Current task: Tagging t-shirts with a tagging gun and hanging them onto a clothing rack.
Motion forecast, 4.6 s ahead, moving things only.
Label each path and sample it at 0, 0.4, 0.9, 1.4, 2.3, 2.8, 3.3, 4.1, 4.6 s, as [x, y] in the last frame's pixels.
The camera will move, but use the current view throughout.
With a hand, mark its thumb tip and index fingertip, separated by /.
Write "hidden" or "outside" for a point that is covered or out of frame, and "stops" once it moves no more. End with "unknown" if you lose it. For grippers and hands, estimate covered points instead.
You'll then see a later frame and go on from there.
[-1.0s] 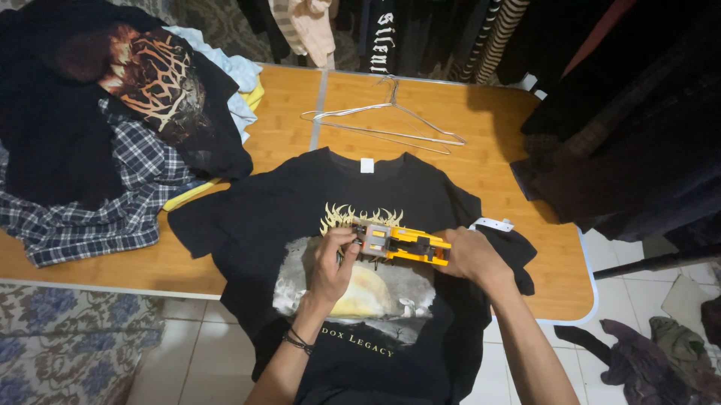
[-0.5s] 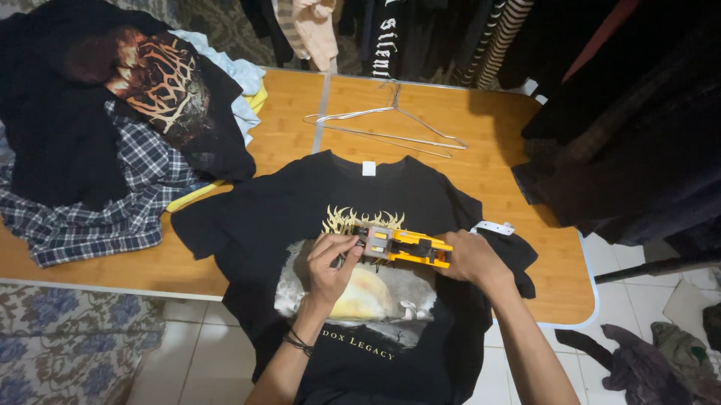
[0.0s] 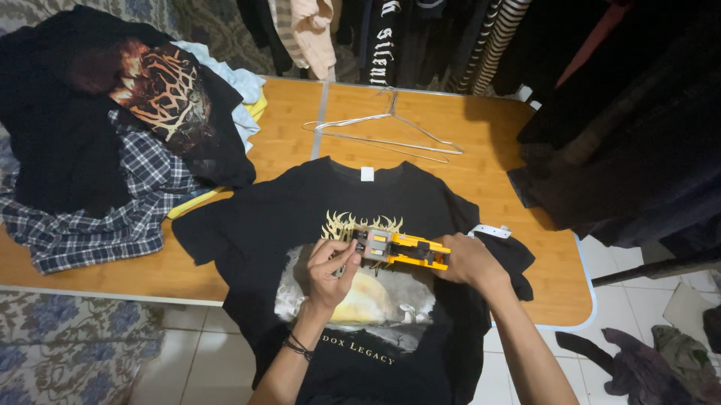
yellow price tagging gun: [403, 250] [403, 250] [401, 264] [407, 267] [405, 275] [404, 276] [402, 275] [486, 189] [496, 178]
small white price sticker: hidden hidden hidden hidden [361, 236] [358, 240] [349, 233] [350, 221] [352, 221]
left hand: [358, 255]/[357, 244] [351, 253]/[354, 238] [340, 239]/[345, 228] [340, 242]/[355, 232] [353, 249]/[362, 237] [352, 249]/[360, 244] [345, 244]/[347, 233] [349, 237]/[348, 222] [349, 236]/[350, 222]
right hand: [435, 270]/[436, 245] [439, 269]/[437, 245] [443, 282]/[435, 256] [417, 284]/[428, 266] [427, 277]/[433, 260] [424, 277]/[431, 261] [425, 274]/[431, 260] [508, 219]/[520, 209] [510, 210]/[533, 198]

